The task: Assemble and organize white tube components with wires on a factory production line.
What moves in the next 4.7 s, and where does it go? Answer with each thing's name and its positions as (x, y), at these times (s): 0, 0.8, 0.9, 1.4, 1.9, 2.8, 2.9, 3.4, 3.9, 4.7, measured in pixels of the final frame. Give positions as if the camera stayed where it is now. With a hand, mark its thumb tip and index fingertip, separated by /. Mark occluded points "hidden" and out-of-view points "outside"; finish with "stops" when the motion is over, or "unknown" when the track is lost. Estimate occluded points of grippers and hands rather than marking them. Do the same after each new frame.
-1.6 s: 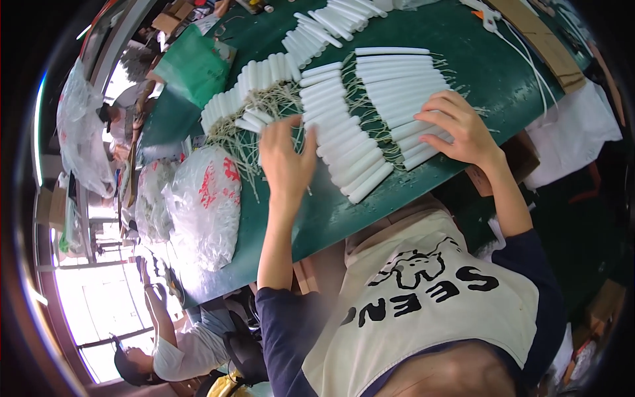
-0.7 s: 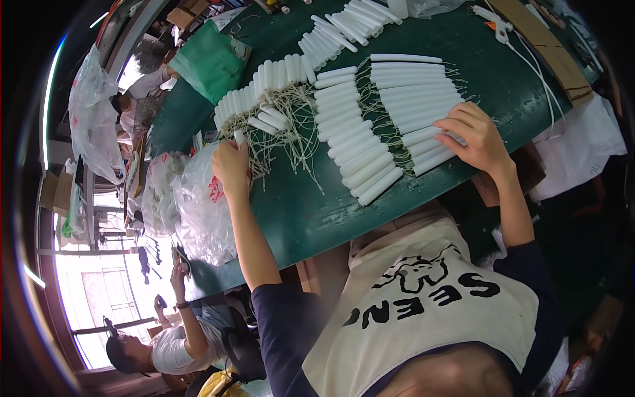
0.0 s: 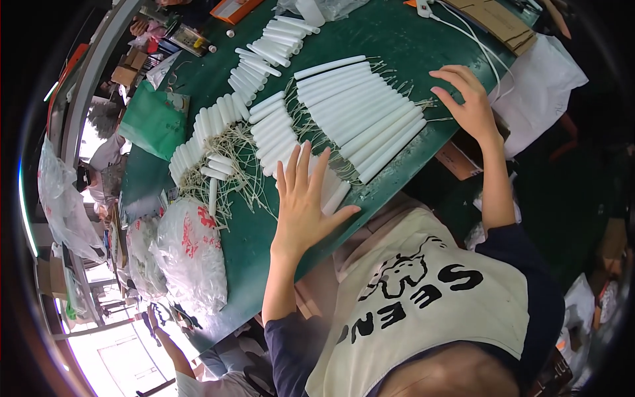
pair of short white tubes with wires: hidden hidden hidden hidden (317, 178) (200, 185) (203, 184) (203, 194) stops
pair of long white tubes with wires: (386, 135) (386, 135) (386, 135) (386, 135) (359, 145) (223, 144) (227, 144) (228, 154) (231, 149) (231, 149)
left hand: (355, 205)/(326, 148) (327, 195)/(313, 173) (326, 196)/(313, 173) (327, 193)/(312, 171) (328, 181)/(313, 162) (218, 178)/(202, 170) (219, 177)/(202, 169) (180, 259)/(182, 259) (211, 239)/(203, 232) (196, 269)/(193, 270)
right hand: (436, 89)/(435, 74) (390, 172)/(367, 138) (389, 171)/(367, 138) (387, 147)/(361, 137) (388, 141)/(357, 138) (239, 136)/(219, 140) (239, 137)/(221, 139) (244, 136)/(229, 136) (328, 72)/(312, 69) (376, 54)/(368, 48)

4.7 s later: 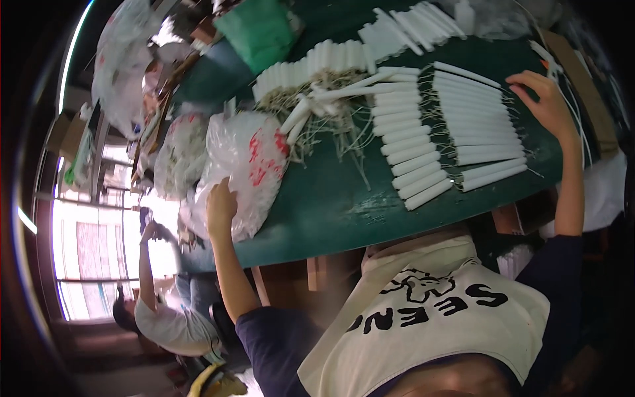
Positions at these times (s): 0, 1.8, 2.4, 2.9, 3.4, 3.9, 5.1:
white hot glue gun with cord: (548, 60) (543, 51) (537, 69) (533, 71) (534, 72) (525, 72) (540, 83)
translucent plastic bag with red print: (243, 171) (224, 181) (236, 175) stops
left hand: (229, 192)/(224, 191) (216, 170)/(216, 154) (197, 178)/(196, 170) (272, 152)/(277, 157) (301, 143)/(294, 137) (341, 185)/(312, 151) (319, 182)/(296, 160)
right hand: (514, 88)/(510, 80) (547, 78)/(547, 69) (541, 94)/(542, 84) (538, 95)/(539, 84) (537, 97)/(540, 84) (532, 96)/(534, 81) (540, 101)/(548, 99)

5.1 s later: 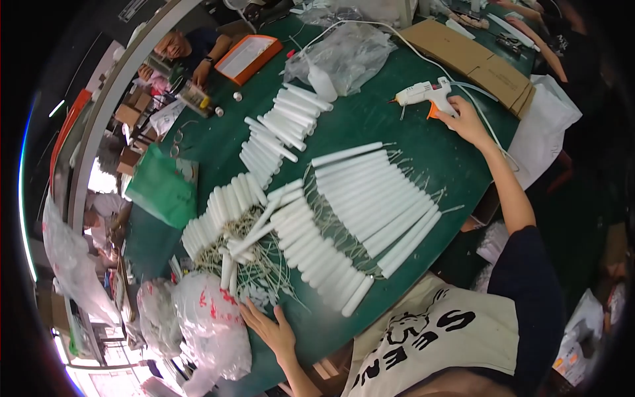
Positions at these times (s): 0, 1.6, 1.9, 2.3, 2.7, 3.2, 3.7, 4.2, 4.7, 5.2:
white hot glue gun with cord: (429, 94) (433, 111) (435, 112) (434, 110) (430, 108) (427, 114) (426, 117) stops
left hand: (274, 307)/(247, 298) (281, 74)/(279, 66) (299, 68)/(299, 62) (278, 21)/(280, 27) outside outside outside outside outside outside
right hand: (436, 115)/(444, 103) (440, 135)/(445, 127) (445, 139)/(449, 131) (441, 137)/(445, 130) (439, 136)/(442, 127) (437, 144)/(438, 131) (438, 147)/(439, 135) stops

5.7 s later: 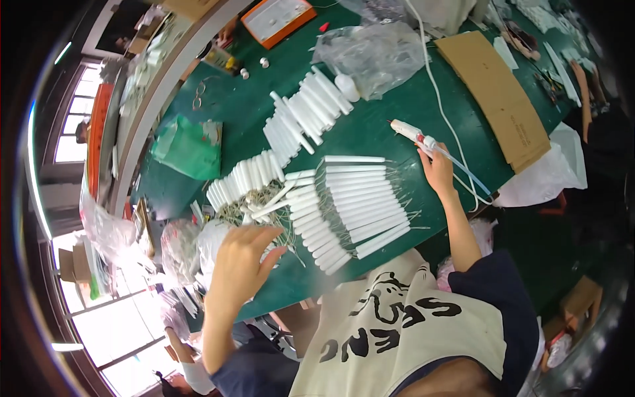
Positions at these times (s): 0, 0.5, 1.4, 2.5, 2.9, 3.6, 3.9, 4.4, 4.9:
left hand: (279, 257)/(274, 240) (271, 304)/(268, 296) (273, 265)/(270, 260) (298, 265)/(268, 245) (286, 258)/(260, 244) (280, 274)/(277, 273) (280, 271)/(278, 270) (279, 244)/(274, 239) (263, 200)/(257, 192)
right hand: (416, 149)/(421, 143) (417, 153)/(434, 134) (411, 211)/(411, 200) (364, 256)/(356, 235) (372, 243)/(360, 221) (419, 381)/(402, 392) (407, 385)/(389, 393) (403, 384)/(384, 389) (420, 391)/(401, 394)

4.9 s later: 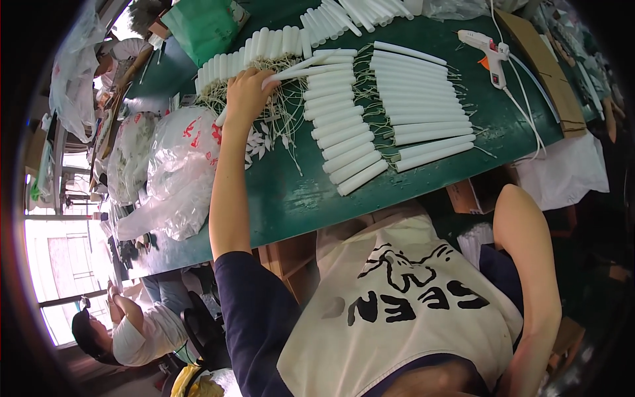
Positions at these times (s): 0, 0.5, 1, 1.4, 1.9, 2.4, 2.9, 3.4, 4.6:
pair of long white tubes with wires: (299, 69) (290, 56) (286, 60) (286, 69) (292, 75) stops
short white tube with wire: hidden hidden hidden hidden hidden (258, 37) outside outside (300, 108)
left hand: (276, 81)/(272, 71) (261, 76)/(260, 64) (267, 77)/(263, 65) (275, 81)/(270, 68) (267, 44)/(256, 44) (270, 48)/(253, 50) outside/(166, 0) outside (338, 43)/(348, 36)

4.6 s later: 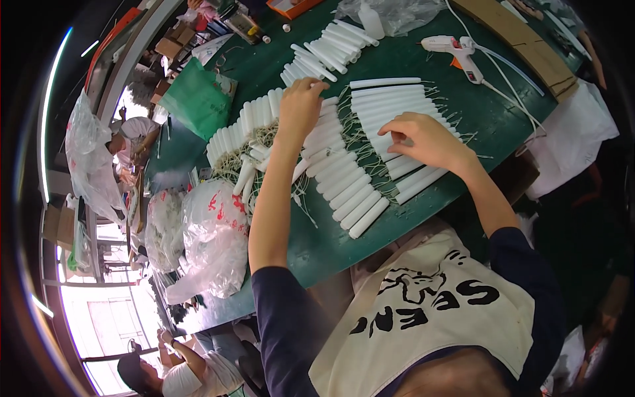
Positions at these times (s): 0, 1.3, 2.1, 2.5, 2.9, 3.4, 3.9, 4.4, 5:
short white tube with wire: (300, 171) (300, 171) (300, 171) hidden hidden hidden hidden hidden (305, 183)
short white tube with wire: hidden (444, 115) (426, 124) (381, 144) (357, 149) (346, 142) (348, 137) (340, 146) (324, 153)
left hand: (318, 97)/(324, 87) (372, 159)/(371, 148) (347, 138)/(348, 130) (330, 151)/(329, 133) (325, 151)/(324, 138) (315, 151)/(314, 143) (317, 155)/(318, 147) (314, 155)/(315, 143) (309, 162)/(302, 142)
right hand: (393, 149)/(386, 134) (436, 119)/(435, 102) (419, 132)/(416, 113) (380, 150)/(381, 136) (356, 153)/(353, 140) (351, 145)/(351, 132) (351, 142)/(344, 128) (343, 152)/(340, 138) (342, 153)/(333, 143)

